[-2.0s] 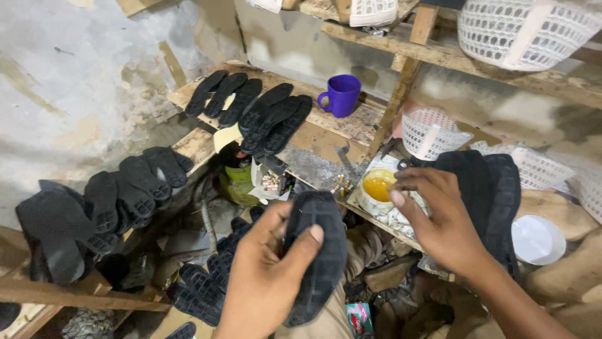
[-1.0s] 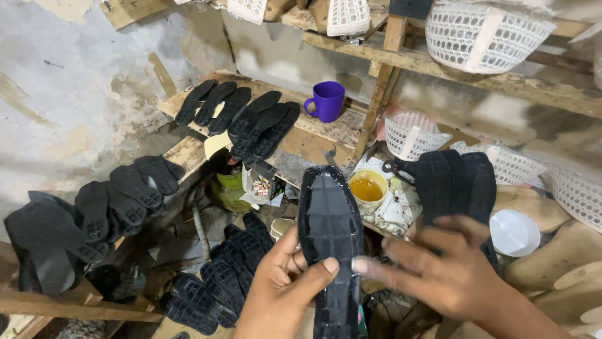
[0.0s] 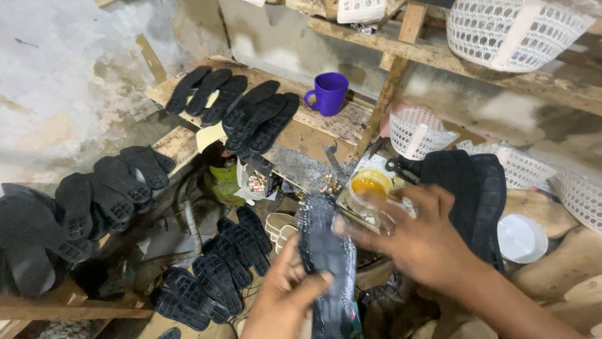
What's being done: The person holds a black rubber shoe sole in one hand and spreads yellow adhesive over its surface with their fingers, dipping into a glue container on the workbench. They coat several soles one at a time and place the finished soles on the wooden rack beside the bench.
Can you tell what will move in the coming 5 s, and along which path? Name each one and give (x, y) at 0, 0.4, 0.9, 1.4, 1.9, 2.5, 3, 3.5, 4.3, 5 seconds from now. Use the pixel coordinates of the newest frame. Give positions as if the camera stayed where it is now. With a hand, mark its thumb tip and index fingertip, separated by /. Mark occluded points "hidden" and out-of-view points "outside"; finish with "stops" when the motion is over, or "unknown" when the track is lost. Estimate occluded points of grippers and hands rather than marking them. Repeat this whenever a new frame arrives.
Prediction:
black rubber shoe sole: (328, 268) (321, 276) (345, 280) (334, 280) (308, 275) (283, 271) (257, 247) (204, 164) (225, 107) (225, 107)
black rubber shoe sole: (446, 184) (446, 184) (446, 184) (446, 184) (446, 184) (446, 184) (446, 184) (446, 184) (446, 184) (460, 206)
left hand: (326, 278)/(307, 233) (316, 289)/(304, 248) (344, 305)/(332, 236) (337, 304)/(320, 238) (264, 251)/(327, 242) (247, 258)/(288, 242) (208, 254)/(253, 239) (181, 148)/(206, 154) (260, 194)/(261, 188) (310, 270)/(313, 260)
right hand: (392, 239)/(343, 229) (370, 187)/(384, 194) (397, 261)/(344, 252) (397, 268)/(344, 271) (352, 308)/(308, 304) (316, 333)/(289, 313) (289, 308)/(276, 261) (461, 262)/(454, 235) (465, 239)/(506, 203) (449, 230)/(488, 209)

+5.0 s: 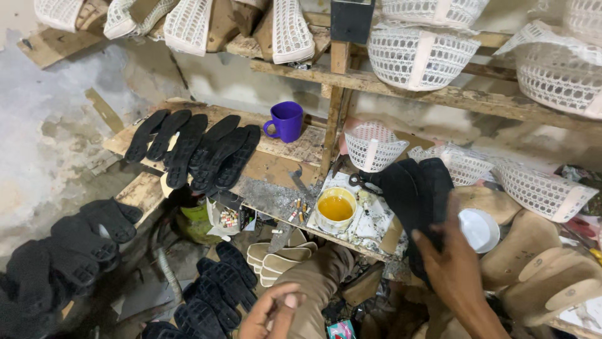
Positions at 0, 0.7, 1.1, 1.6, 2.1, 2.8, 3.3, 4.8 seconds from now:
black rubber shoe sole: (411, 212) (253, 312) (272, 304) (306, 284) (322, 291) (310, 299) (270, 284) (326, 332)
left hand: (292, 298)/(295, 286) (253, 303)/(243, 284) (269, 305)/(258, 282) (305, 291)/(305, 260) (316, 298)/(315, 263) (313, 298)/(300, 261) (310, 296)/(249, 255) (323, 310)/(309, 265)
right hand: (413, 233)/(443, 208) (329, 227)/(325, 202) (346, 204)/(351, 204) (356, 292)/(329, 272) (377, 301)/(347, 292) (367, 320)/(355, 318) (361, 319)/(346, 306) (379, 323)/(359, 311)

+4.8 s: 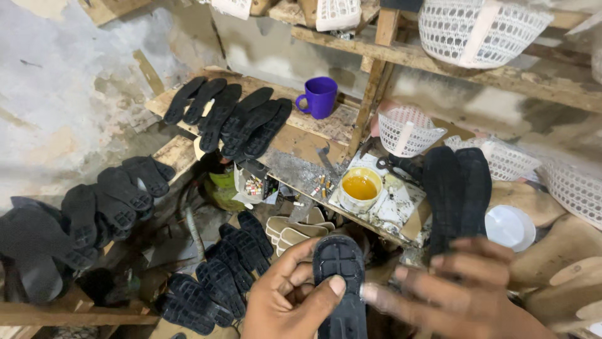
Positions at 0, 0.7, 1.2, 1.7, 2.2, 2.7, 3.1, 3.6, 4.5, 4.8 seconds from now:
black rubber shoe sole: (340, 299) (340, 261) (322, 274) (346, 283) (346, 287) (324, 269) (336, 264) (338, 263) (295, 254) (283, 248)
left hand: (339, 281)/(330, 238) (334, 265)/(330, 237) (322, 296)/(309, 254) (335, 312)/(334, 257) (335, 319)/(329, 255) (326, 293)/(325, 252) (334, 300)/(331, 254) (338, 304)/(337, 253) (312, 275)/(296, 229) (300, 265)/(279, 223)
right hand: (395, 300)/(376, 285) (365, 287)/(379, 221) (364, 193)/(362, 193) (398, 262)/(352, 247) (375, 279)/(341, 275) (363, 192)/(366, 193) (374, 257)/(349, 234) (377, 267)/(355, 268) (372, 291)/(355, 276) (363, 292)/(350, 290)

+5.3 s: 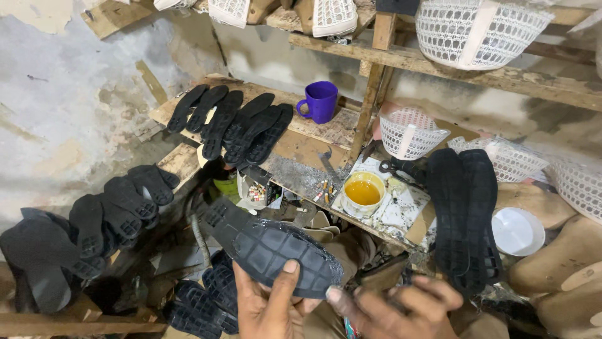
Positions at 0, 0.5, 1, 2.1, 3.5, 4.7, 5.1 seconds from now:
black rubber shoe sole: (271, 250) (301, 205) (344, 276) (323, 253) (340, 272) (334, 270) (305, 283)
left hand: (293, 270)/(257, 232) (290, 261)/(265, 218) (343, 257)/(343, 223) (327, 266)/(321, 227) (340, 294)/(328, 228) (266, 249)/(324, 234) (276, 274)/(299, 251)
right hand: (356, 306)/(348, 292) (367, 217)/(370, 202) (398, 247)/(376, 226) (391, 272)/(363, 258) (384, 240)/(361, 219) (400, 269)/(336, 249) (343, 315)/(306, 304)

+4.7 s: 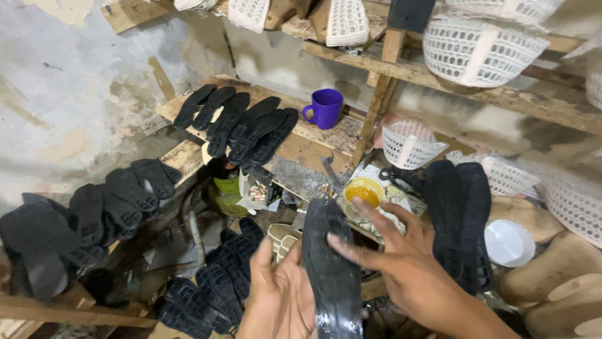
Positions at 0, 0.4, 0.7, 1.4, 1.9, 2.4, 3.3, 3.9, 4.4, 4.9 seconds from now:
black rubber shoe sole: (332, 271) (302, 284) (295, 278) (235, 280) (196, 115) (196, 121) stops
black rubber shoe sole: (446, 218) (446, 218) (446, 218) (446, 218) (446, 218) (435, 207) (290, 276) (310, 277) (331, 258) (343, 261)
left hand: (268, 245)/(324, 235) (274, 273)/(298, 251) (261, 263)/(295, 240) (197, 257)/(222, 252) (175, 78)/(175, 89) (256, 210)/(253, 200) (308, 271)/(309, 254) (314, 290)/(313, 266) (332, 279)/(338, 255) (342, 282)/(348, 249)
right hand: (396, 273)/(336, 249) (337, 316)/(302, 303) (320, 328)/(309, 297) (364, 294)/(356, 254) (463, 273)/(470, 249) (451, 286)/(477, 254) (386, 242)/(388, 207) (375, 208)/(373, 205) (380, 290)/(357, 270) (389, 302)/(377, 294)

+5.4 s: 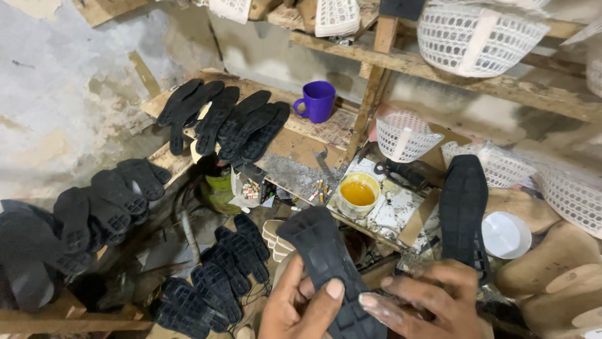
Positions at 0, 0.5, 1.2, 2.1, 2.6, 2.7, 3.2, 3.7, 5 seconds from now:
black rubber shoe sole: (329, 273) (283, 257) (349, 288) (320, 279) (313, 286) (314, 289) (357, 291) (346, 292) (317, 274)
left hand: (336, 285)/(323, 237) (331, 274)/(268, 233) (353, 285)/(327, 243) (315, 271)/(308, 243) (318, 316)/(307, 280) (319, 320)/(305, 274) (334, 314)/(340, 269) (327, 309)/(335, 265) (330, 314)/(316, 262)
right hand: (381, 302)/(366, 297) (383, 304)/(370, 299) (398, 293)/(383, 283) (351, 314)/(366, 243) (354, 203)/(354, 195) (369, 193)/(369, 191) (393, 272)/(354, 263) (388, 304)/(368, 281) (368, 208)/(357, 210)

